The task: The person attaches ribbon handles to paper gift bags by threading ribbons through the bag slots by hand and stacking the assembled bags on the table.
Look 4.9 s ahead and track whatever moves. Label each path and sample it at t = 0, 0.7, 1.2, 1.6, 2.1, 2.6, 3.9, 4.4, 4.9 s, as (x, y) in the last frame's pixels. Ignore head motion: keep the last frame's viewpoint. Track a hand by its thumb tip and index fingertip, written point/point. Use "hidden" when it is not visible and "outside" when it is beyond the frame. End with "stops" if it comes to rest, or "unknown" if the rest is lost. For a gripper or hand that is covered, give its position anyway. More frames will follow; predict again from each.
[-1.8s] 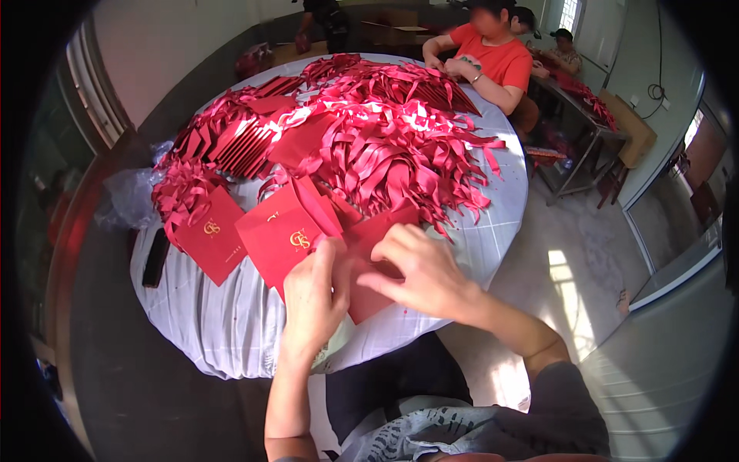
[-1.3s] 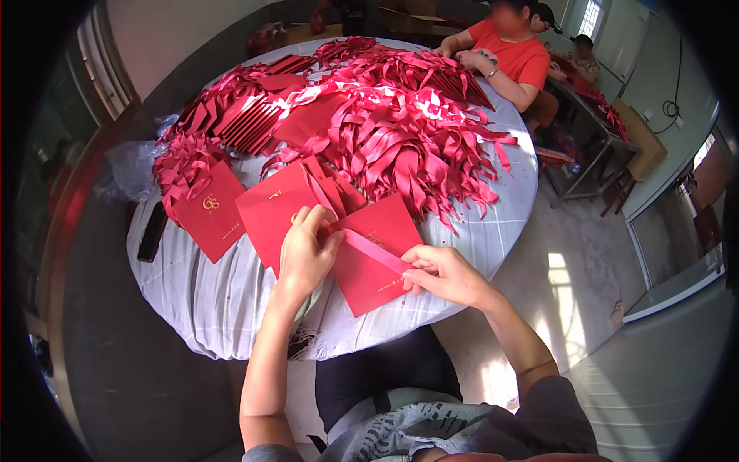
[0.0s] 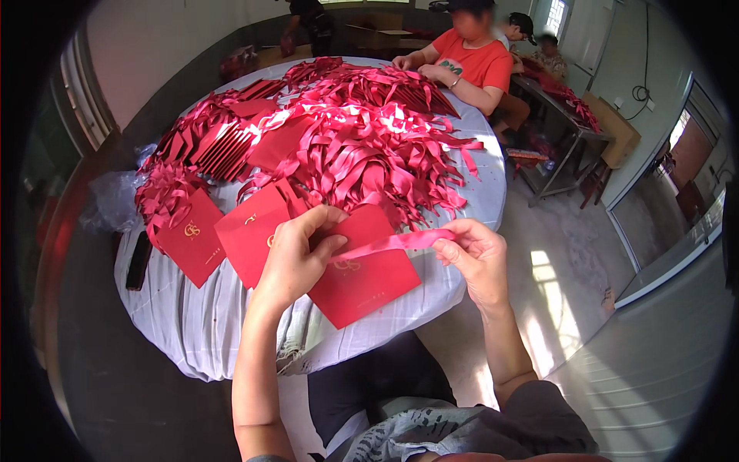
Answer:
red paper gift bag with gold logo: (363, 268) (376, 275) (375, 271) (388, 273) (392, 277) (396, 272) (394, 278) (400, 267) (405, 273)
pink satin ribbon handle: (395, 241) (393, 291) (388, 297) (398, 306) (399, 312) (398, 302) (391, 261) (395, 225) (411, 198)
left hand: (339, 240)/(338, 219) (356, 250)/(363, 200) (364, 253)/(368, 232) (371, 259)/(381, 238) (378, 269)/(391, 249) (382, 265)/(393, 244) (375, 269)/(380, 248) (379, 248)/(388, 226) (398, 256)/(392, 244)
right hand: (437, 245)/(437, 235) (407, 259)/(401, 260) (386, 258)/(385, 265) (395, 259)/(395, 268) (393, 269)/(393, 273) (398, 259)/(403, 256) (391, 254)/(390, 249) (389, 203)/(388, 211) (424, 146)/(413, 150)

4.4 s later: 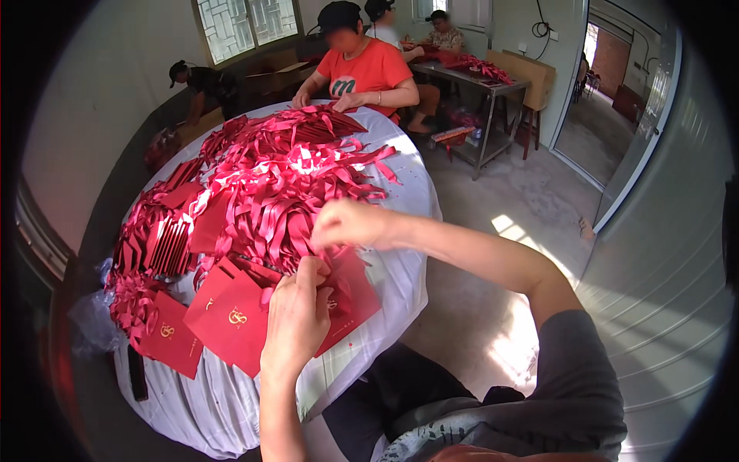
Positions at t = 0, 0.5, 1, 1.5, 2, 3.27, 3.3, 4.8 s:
red paper gift bag with gold logo: (344, 300) (348, 305) (358, 307) (361, 307) (366, 307) (364, 308) (365, 307) (359, 307)
pink satin ribbon handle: (329, 263) (330, 235) (358, 262) (353, 265) (342, 248) (348, 250) (349, 250) (361, 240)
left hand: (321, 291)/(318, 269) (337, 292)/(326, 284) (341, 292)/(334, 287) (344, 291)/(337, 293) (349, 298)/(343, 296) (349, 308)/(350, 278) (347, 309)/(350, 279) (343, 299)/(321, 248)
right hand: (314, 246)/(318, 253) (322, 183)/(316, 190) (378, 280)/(335, 265) (343, 276)/(333, 269) (337, 250)/(357, 249) (337, 208)/(326, 209) (335, 209)/(324, 210) (335, 248)/(333, 248)

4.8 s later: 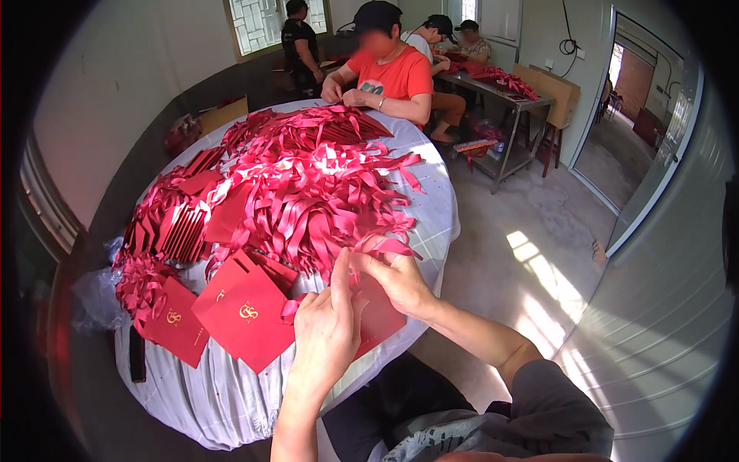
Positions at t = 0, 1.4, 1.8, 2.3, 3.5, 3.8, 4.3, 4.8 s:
red paper gift bag with gold logo: (374, 314) (347, 338) (357, 344) (334, 364) (178, 316) (174, 318) (183, 323) (174, 317)
pink satin ribbon handle: (381, 247) (336, 302) (339, 312) (324, 329) (139, 317) (139, 317) (139, 317) hidden
red paper gift bag with gold logo: (242, 315) (242, 315) (242, 315) (242, 315) (242, 315) (251, 327) (243, 350) (251, 345)
left hand: (359, 304)/(342, 252) (285, 303)/(307, 294) (270, 280)/(279, 275) (250, 281)/(261, 279) (158, 334)/(134, 335) (158, 338)/(140, 337) (173, 334)/(142, 334) (208, 337)/(178, 310)
right hand: (355, 253)/(352, 253) (352, 277)/(342, 274) (356, 285)/(348, 284) (342, 308)/(336, 307) (164, 296)/(173, 274) (214, 302)/(220, 285) (229, 284)/(222, 272) (278, 302)/(267, 295)

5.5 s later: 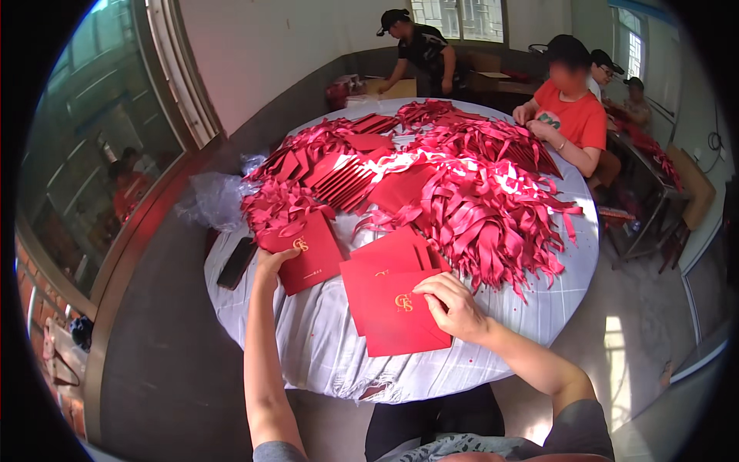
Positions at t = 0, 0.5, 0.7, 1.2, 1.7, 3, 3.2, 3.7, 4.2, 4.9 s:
red paper gift bag with gold logo: (303, 251) (295, 244) (297, 237) (274, 225) (292, 229) (305, 230) stops
red paper gift bag with gold logo: (400, 312) (430, 305) (444, 304) (441, 306) (457, 304) (501, 324) (508, 327) (496, 329) (504, 306) (543, 319)
left hand: (298, 250)/(288, 236) (292, 241)/(271, 235) (293, 234)/(275, 228) (279, 219)/(249, 214) (289, 227)/(253, 215) (387, 323)/(389, 310) (398, 332)/(401, 318) (384, 332)/(389, 319) (401, 324)/(409, 317) (408, 324)/(412, 315)
right hand: (430, 296)/(423, 291) (427, 297)/(418, 293) (425, 301)/(417, 295) (418, 302)/(409, 296) (426, 298)/(417, 294) (431, 326)/(438, 315) (426, 333)/(439, 314) (426, 335)/(444, 328) (530, 269)/(528, 260) (511, 270)/(514, 270)

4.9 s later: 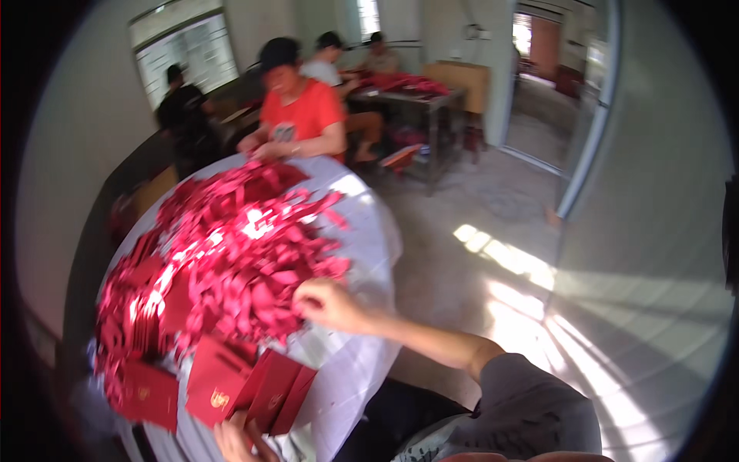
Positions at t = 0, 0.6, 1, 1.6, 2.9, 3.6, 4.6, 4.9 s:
red paper gift bag with gold logo: (275, 393) (272, 395) (266, 389) (253, 396) (266, 376) (267, 370) (284, 388) (284, 384)
pink satin ribbon handle: hidden (307, 326) (302, 338) (282, 377) (297, 390) (295, 384) (303, 382) (304, 384)
left hand: (248, 424)/(243, 417) (252, 419)/(245, 410) (248, 416)/(244, 408) (231, 411)/(225, 398) (261, 403)/(250, 390) (265, 402)/(252, 385) (274, 395)/(244, 382) (277, 398)/(257, 390)
right hand: (298, 307)/(299, 305) (297, 309)/(293, 302) (314, 334)/(283, 331) (295, 382)/(281, 381) (276, 395)/(281, 390) (278, 392)/(282, 384) (259, 379)/(271, 374) (264, 380)/(271, 378)

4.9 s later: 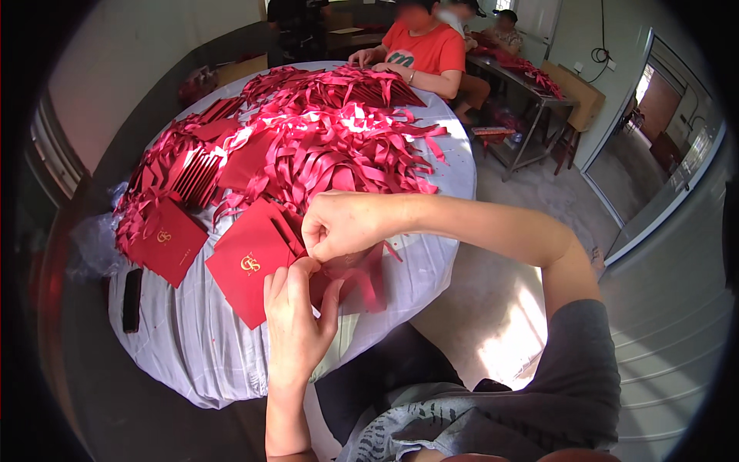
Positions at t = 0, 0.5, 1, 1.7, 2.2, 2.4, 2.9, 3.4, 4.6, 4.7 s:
red paper gift bag with gold logo: (344, 268) (350, 256) (349, 258) (310, 272) (316, 272) (320, 273) (331, 263) (345, 263) (371, 265) (371, 266)
pink satin ribbon handle: (360, 277) (309, 249) (303, 249) (304, 271) (327, 261) (333, 256) (344, 286) (357, 290) (383, 249) (383, 248)
left hand: (326, 280)/(314, 262) (326, 278)/(321, 270) (324, 276)/(317, 268) (277, 264)/(265, 259) (278, 246)/(272, 236) (294, 246)/(284, 233) (319, 251)/(310, 234) (334, 252)/(332, 239) (351, 258)/(350, 229) (351, 259)/(349, 230)
right hand: (322, 257)/(328, 259) (266, 195)/(271, 198) (239, 185)/(245, 184) (322, 281)/(326, 275) (373, 269)/(371, 265) (372, 254)/(371, 249) (359, 249)/(350, 251) (352, 256)/(349, 266) (370, 252)/(375, 235) (372, 252)/(376, 231)

